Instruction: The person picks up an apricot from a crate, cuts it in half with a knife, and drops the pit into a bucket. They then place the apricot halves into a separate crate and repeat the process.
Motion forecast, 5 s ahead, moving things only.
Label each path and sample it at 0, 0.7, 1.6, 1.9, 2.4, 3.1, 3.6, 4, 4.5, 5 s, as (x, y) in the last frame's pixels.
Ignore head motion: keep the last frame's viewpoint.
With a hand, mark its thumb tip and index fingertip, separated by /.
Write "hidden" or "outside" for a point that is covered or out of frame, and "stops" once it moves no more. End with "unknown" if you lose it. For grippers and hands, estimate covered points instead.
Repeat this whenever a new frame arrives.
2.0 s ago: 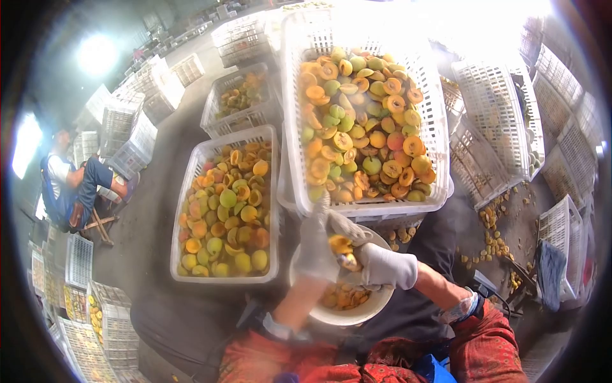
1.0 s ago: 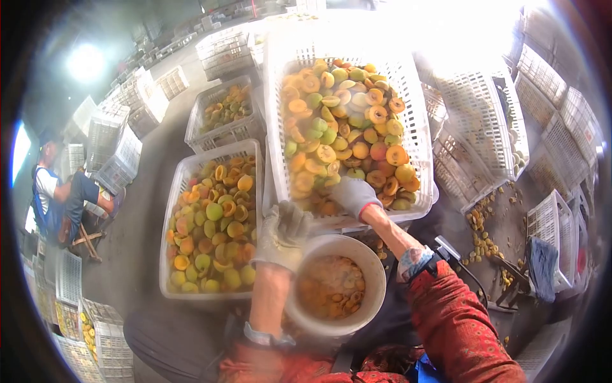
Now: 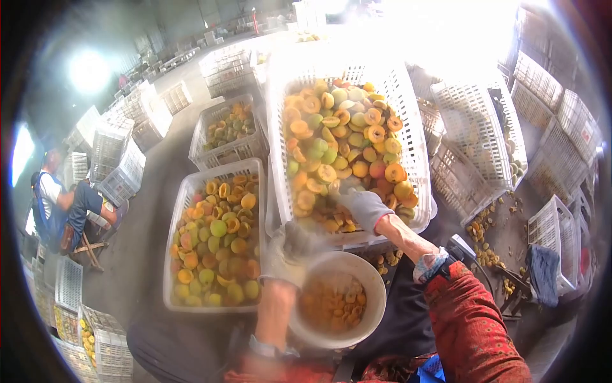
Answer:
wooden-handled pitting knife: (355, 199) (351, 211) (303, 259) (306, 266) (323, 279) (329, 246) (334, 214) (370, 266) (361, 339) (276, 313)
orange apricot half: hidden (302, 235) (290, 255) (288, 259) (294, 253) hidden hidden hidden hidden hidden
orange apricot half: hidden hidden hidden hidden hidden hidden (297, 234) (287, 233) (268, 227) (253, 230)
left hand: (280, 231)/(288, 224) (287, 219)/(302, 215) (267, 230)/(283, 242) (268, 230)/(287, 253) (263, 228)/(274, 232) (263, 216)/(261, 210) (294, 221)/(305, 217) (272, 221)/(288, 216) (238, 223)/(255, 217) (240, 225)/(255, 220)
right hand: (351, 209)/(339, 194) (348, 220)/(341, 203) (312, 271)/(306, 252) (314, 276)/(309, 264) (334, 288)/(320, 276) (335, 211)/(339, 205) (327, 229)/(328, 217) (349, 250)/(344, 230) (339, 290)/(331, 282) (334, 300)/(319, 297)

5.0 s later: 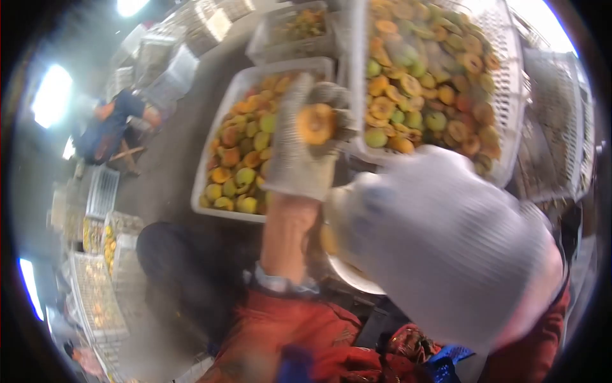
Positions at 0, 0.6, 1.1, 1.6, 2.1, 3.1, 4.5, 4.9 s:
wooden-handled pitting knife: (330, 239) (511, 198) (536, 187) (556, 177) (357, 138) (376, 162) (373, 177) (372, 180)
orange apricot half: (316, 124) hidden hidden hidden (317, 120) (359, 143) (366, 161) (368, 171)
left hand: (300, 114)/(321, 112) (271, 141)/(291, 137) (281, 133)/(300, 131) (288, 132)/(306, 131) (295, 120)/(313, 118) (334, 100)/(363, 119) (350, 108)/(378, 150) (361, 123)/(378, 156)
right hand: (416, 241)/(402, 231) (424, 226)/(410, 216) (433, 211)/(420, 200) (436, 214)/(426, 203) (418, 177)/(410, 165) (381, 183)/(387, 148) (375, 206)/(378, 197) (377, 209)/(380, 190)

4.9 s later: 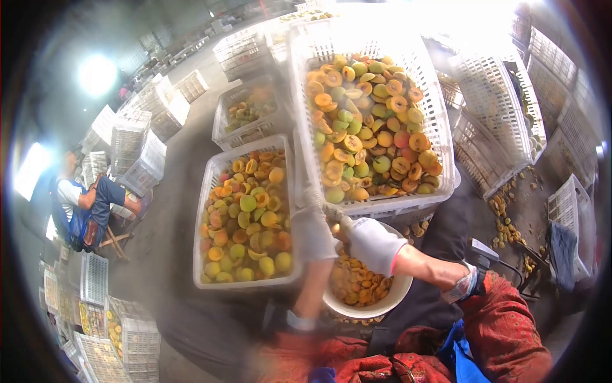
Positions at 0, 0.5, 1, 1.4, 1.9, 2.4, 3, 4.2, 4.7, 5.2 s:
wooden-handled pitting knife: (337, 230) (355, 246) (380, 168) (372, 165) (361, 185) (344, 215) (342, 217) (384, 246) (370, 240) (364, 224)
orange apricot half: (330, 225) (342, 234) hidden hidden hidden hidden hidden hidden hidden hidden
yellow apricot half: hidden hidden hidden hidden (347, 180) (326, 206) (331, 210) (376, 241) (359, 230) (351, 215)
left hand: (316, 193)/(335, 212) (317, 192)/(340, 225) (246, 204)/(258, 191) (315, 196)/(326, 192) (338, 187)/(350, 187) (301, 185)/(326, 183) (304, 187)/(332, 187) (364, 212)/(378, 215) (359, 213)/(350, 195) (350, 196)/(345, 184)
right hand: (346, 250)/(345, 236) (357, 264)/(349, 256) (386, 175)/(385, 170) (380, 165)/(382, 159) (362, 197)/(361, 183) (352, 231)/(353, 207) (346, 236)/(347, 224) (388, 249)/(384, 234) (367, 256)/(371, 231) (364, 238)/(364, 216)

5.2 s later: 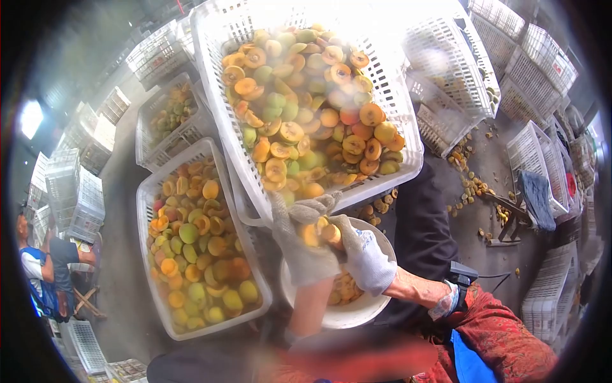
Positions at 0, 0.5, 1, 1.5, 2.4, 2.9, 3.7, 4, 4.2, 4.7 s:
wooden-handled pitting knife: (330, 234) (340, 244) (353, 246) (350, 250) (344, 257) (362, 288) (216, 225) hidden hidden hidden
yellow apricot half: (314, 233) (325, 241) (339, 239) (354, 241) (315, 260) hidden hidden hidden hidden hidden
left hand: (306, 210)/(294, 193) (302, 205)/(322, 211) (309, 206)/(335, 217) (327, 204)/(349, 224) (294, 206)/(323, 232) (193, 211)/(210, 214) (190, 237)/(182, 228) (174, 235)/(163, 226) (149, 242)/(146, 237) (156, 243)/(148, 238)
right hand: (335, 249)/(328, 223) (340, 263)/(332, 232) (348, 257)/(341, 238) (370, 250)/(361, 230) (350, 281)/(341, 268) (367, 291)/(363, 285) (226, 235)/(220, 227) (220, 231)/(220, 226) (196, 219)/(197, 211) (206, 187)/(208, 179)

